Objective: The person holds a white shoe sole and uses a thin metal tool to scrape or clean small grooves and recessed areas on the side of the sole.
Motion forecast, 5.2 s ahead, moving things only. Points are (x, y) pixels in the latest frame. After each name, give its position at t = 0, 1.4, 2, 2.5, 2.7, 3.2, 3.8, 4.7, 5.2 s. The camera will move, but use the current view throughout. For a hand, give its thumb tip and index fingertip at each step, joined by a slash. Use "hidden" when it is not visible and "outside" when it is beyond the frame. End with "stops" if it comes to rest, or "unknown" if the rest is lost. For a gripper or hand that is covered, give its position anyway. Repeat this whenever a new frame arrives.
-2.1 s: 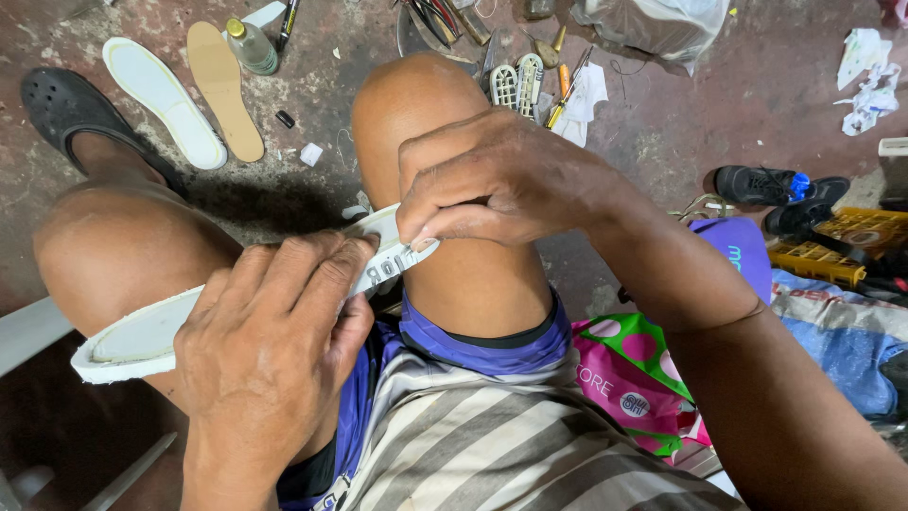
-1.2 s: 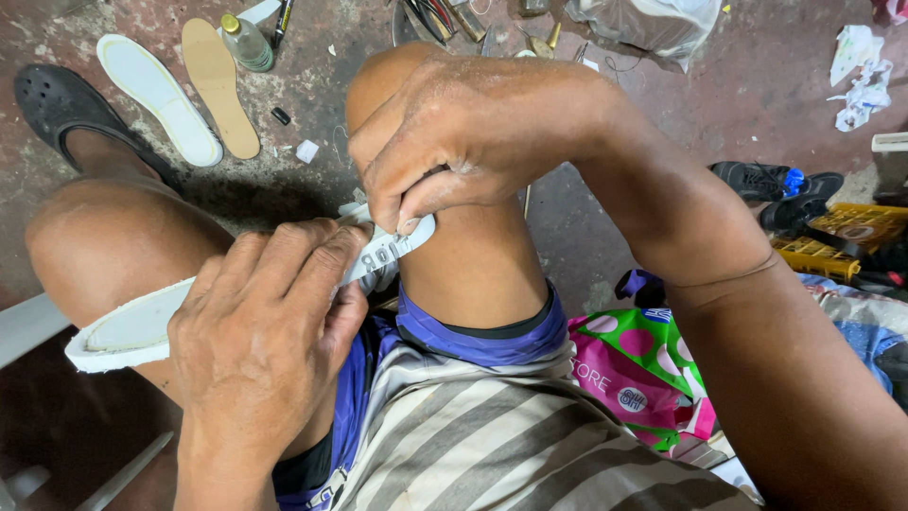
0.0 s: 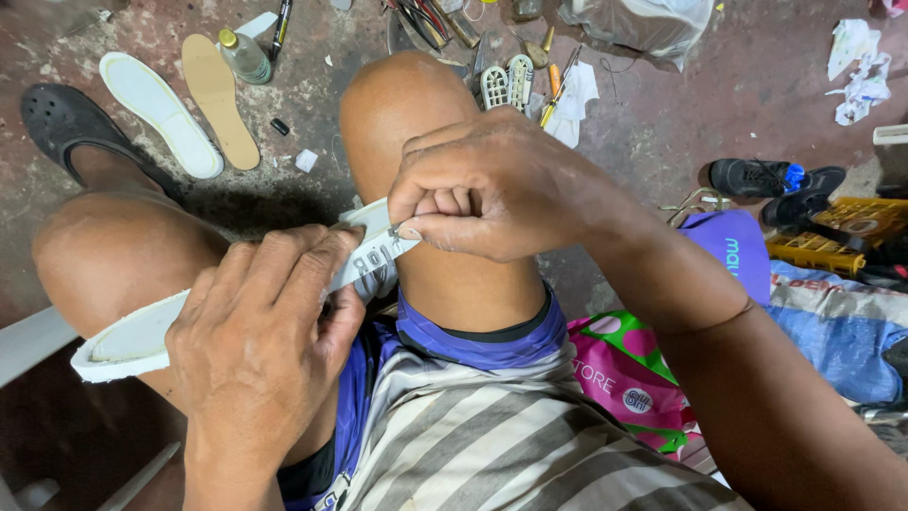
white shoe sole with side lettering: (253, 294) (271, 286) (367, 271) (385, 270) (384, 276) stops
small thin metal blade: (399, 233) (425, 200) (468, 147) (462, 162) (459, 163) (457, 164) (458, 163) (451, 166) (451, 167)
left hand: (350, 280)/(343, 235) (364, 280)/(348, 241) (415, 259)/(402, 226) (448, 250)/(446, 223) (447, 258)/(450, 226) (451, 262)/(453, 229) (469, 239)/(446, 222) (455, 245)/(438, 227) (440, 254)/(429, 235)
right hand: (413, 230)/(405, 220) (446, 205)/(447, 191) (488, 151)/(501, 133) (478, 163)/(493, 144) (473, 169)/(487, 148) stops

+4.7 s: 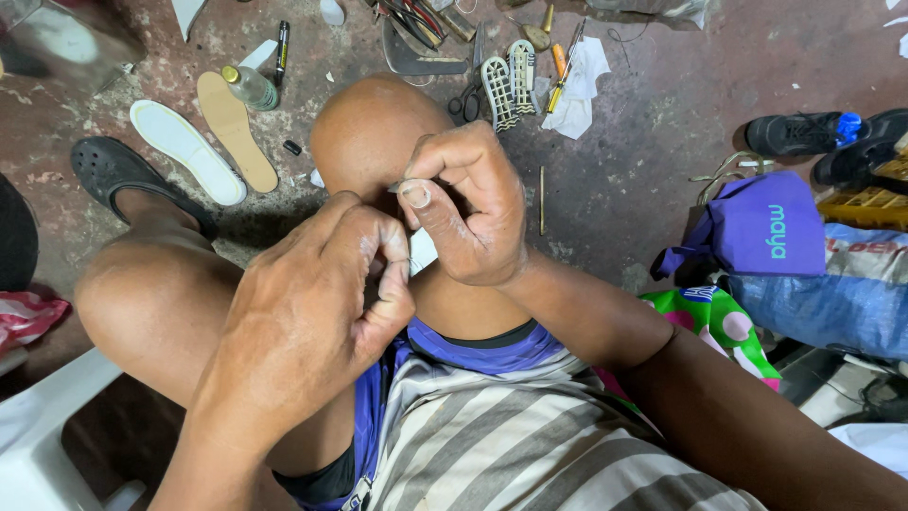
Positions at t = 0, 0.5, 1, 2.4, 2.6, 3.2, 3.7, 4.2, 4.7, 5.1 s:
white shoe sole with side lettering: (343, 302) (340, 304) (345, 297) (316, 298) (315, 300) (315, 297) (314, 295) (385, 278) (380, 299) (333, 317)
small thin metal blade: (396, 187) (396, 188) (398, 189) (426, 256) (425, 256) (427, 256) (426, 254) (424, 226) (374, 230) (372, 299)
left hand: (403, 265)/(380, 250) (392, 275)/(376, 258) (337, 267)/(323, 254) (385, 292)/(357, 274) (383, 294)/(357, 272) (385, 289)/(357, 271) (384, 288)/(356, 270) (420, 295)/(353, 274) (361, 309)/(279, 197) (291, 349)/(199, 309)
right hand: (413, 190)/(426, 170) (414, 191)/(425, 169) (414, 191)/(427, 172) (432, 257)/(449, 248) (436, 259)/(449, 248) (436, 259)/(452, 247) (436, 259)/(448, 246) (446, 221)/(445, 212) (390, 226)/(388, 218) (385, 288)/(393, 270)

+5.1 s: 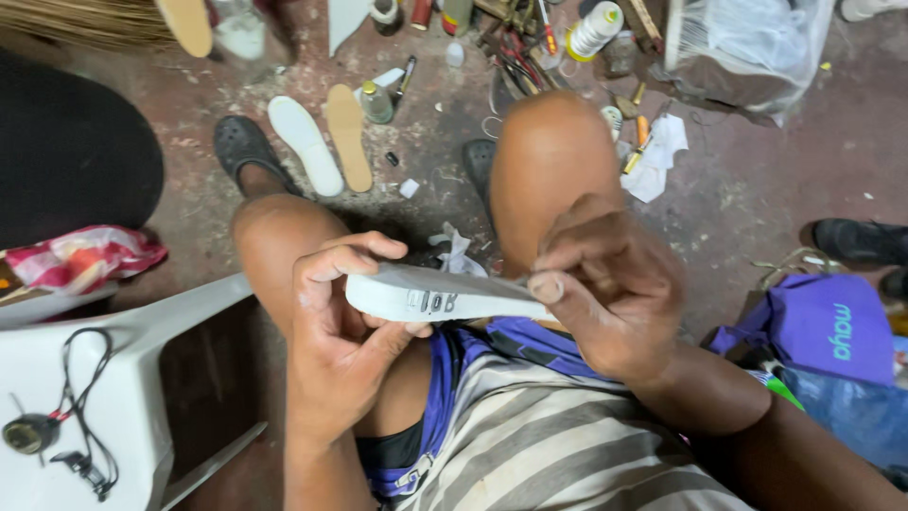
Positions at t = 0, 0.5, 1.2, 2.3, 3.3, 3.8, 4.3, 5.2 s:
white shoe sole with side lettering: (465, 295) (413, 198) (409, 183) (414, 182) (420, 188) (420, 188) (414, 183) (575, 181)
small thin metal blade: (522, 281) (419, 297) (395, 291) (397, 288) (402, 285) (403, 284) (404, 281) (540, 147)
left hand: (421, 317)/(367, 264) (406, 296)/(330, 295) (405, 295)/(334, 293) (412, 291)/(340, 294) (413, 290)/(344, 292) (416, 289)/(349, 296) (412, 282)/(344, 292) (466, 282)/(428, 236)
right hand: (535, 274)/(548, 260) (439, 303)/(436, 289) (409, 297)/(414, 283) (412, 294)/(415, 284) (419, 291)/(420, 283) (419, 289)/(419, 277) (425, 286)/(425, 268) (548, 139)/(569, 137)

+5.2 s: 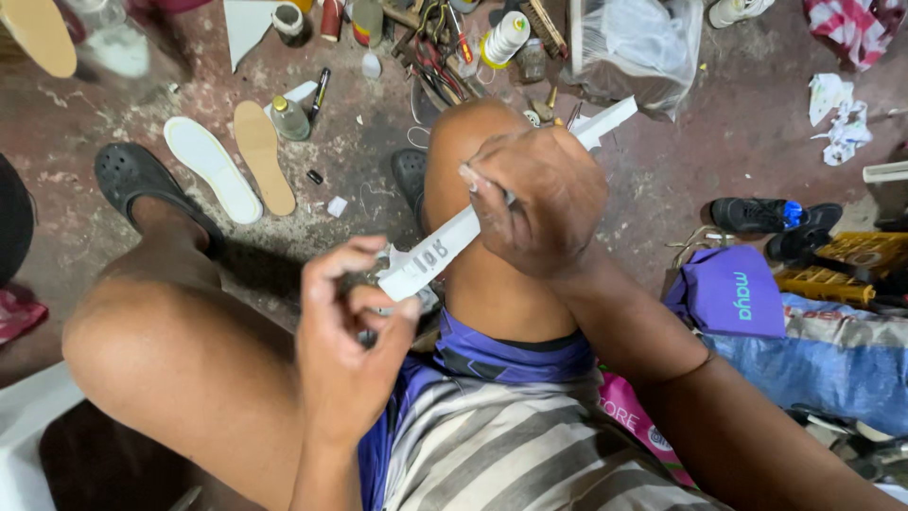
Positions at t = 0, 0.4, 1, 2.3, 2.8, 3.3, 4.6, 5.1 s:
white shoe sole with side lettering: (504, 200) (503, 203) (517, 200) (531, 197) (520, 200) (452, 188) (405, 360) (354, 260)
small thin metal blade: (467, 169) (446, 188) (434, 193) (443, 185) (459, 183) (430, 194) (426, 123) (339, 56)
left hand: (409, 306)/(364, 263) (399, 303)/(378, 285) (408, 299)/(396, 286) (401, 302)/(391, 294) (358, 258)/(376, 279) (413, 300)/(442, 240) (339, 236)/(338, 215) (312, 159)/(378, 135)
right hand: (474, 160)/(492, 159) (447, 189)/(465, 187) (434, 194)/(455, 191) (438, 185)/(464, 182) (460, 182)/(482, 180) (435, 182)/(466, 175) (466, 118)/(464, 107) (364, 49)/(369, 35)

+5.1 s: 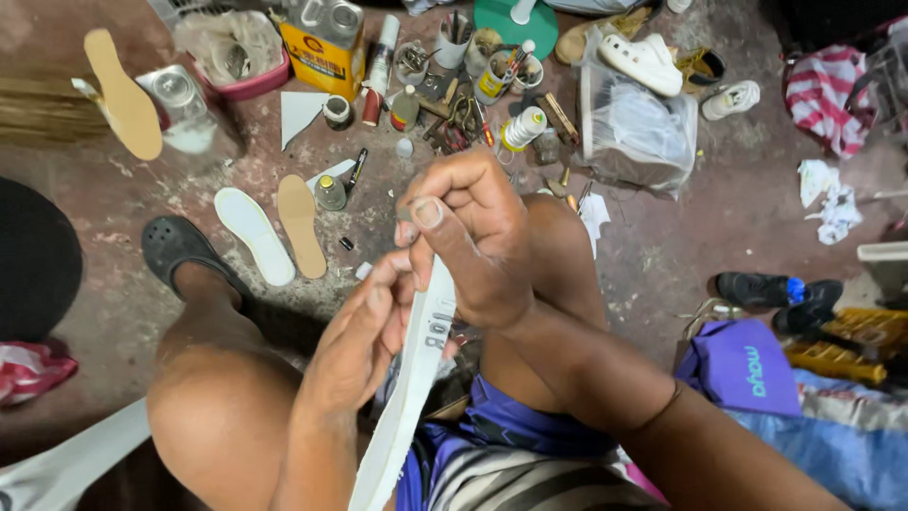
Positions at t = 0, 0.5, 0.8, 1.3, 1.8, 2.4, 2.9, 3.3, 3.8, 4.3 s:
white shoe sole with side lettering: (409, 383) (385, 373) (396, 381) (382, 336) (362, 298) (362, 289) (362, 297) stops
small thin metal blade: (406, 213) (376, 224) (387, 221) (458, 187) (452, 208) (428, 234) (416, 247) (416, 252) (411, 254) (408, 253)
left hand: (372, 288)/(425, 257) (380, 300)/(412, 269) (395, 311)/(421, 270) (408, 265)/(430, 247) (384, 220)/(409, 207) (372, 206)/(403, 190) (372, 208)/(405, 191) (374, 211)/(407, 193) stops
right hand: (428, 209)/(431, 193) (397, 223)/(403, 216) (410, 219)/(412, 213) (471, 185)/(475, 173) (465, 211)/(469, 200) (439, 244)/(439, 222) (427, 259)/(436, 248) (424, 266)/(433, 252) stops

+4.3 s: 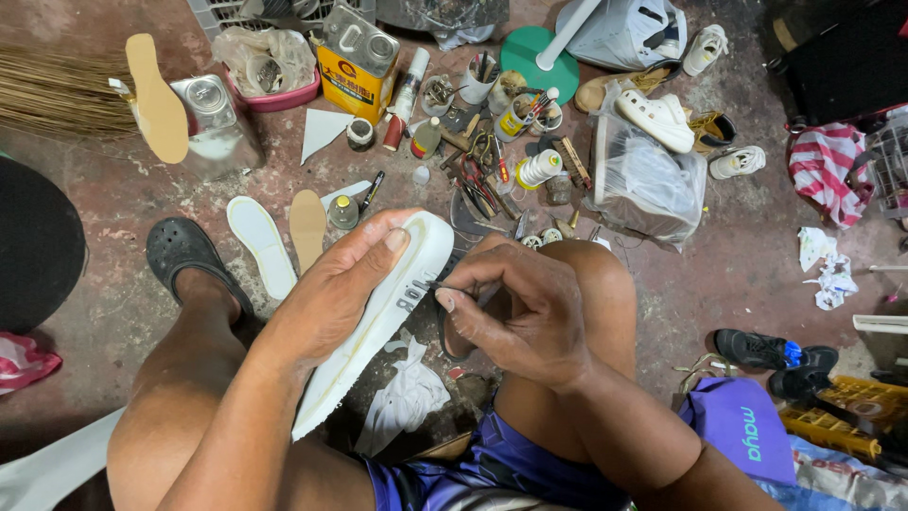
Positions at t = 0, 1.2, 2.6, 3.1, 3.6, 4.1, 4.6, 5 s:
white shoe sole with side lettering: (372, 324) (389, 334) (417, 346) (414, 344) (413, 345) (414, 345) (418, 346) (422, 388)
small thin metal blade: (433, 285) (453, 294) (498, 317) (495, 319) (493, 319) (494, 320) (513, 322) (513, 353)
left hand: (399, 240)/(429, 223) (424, 251)/(450, 238) (474, 273)/(494, 265) (472, 273)/(491, 268) (469, 273)/(488, 269) (466, 271)/(487, 267) (467, 271)/(490, 269) (450, 290)/(474, 284)
right hand: (444, 298)/(453, 288) (466, 309)/(473, 292) (500, 329)/(509, 314) (503, 328)/(509, 311) (503, 333)/(510, 316) (502, 333)/(510, 318) (514, 332)/(532, 325) (521, 358)/(535, 350)

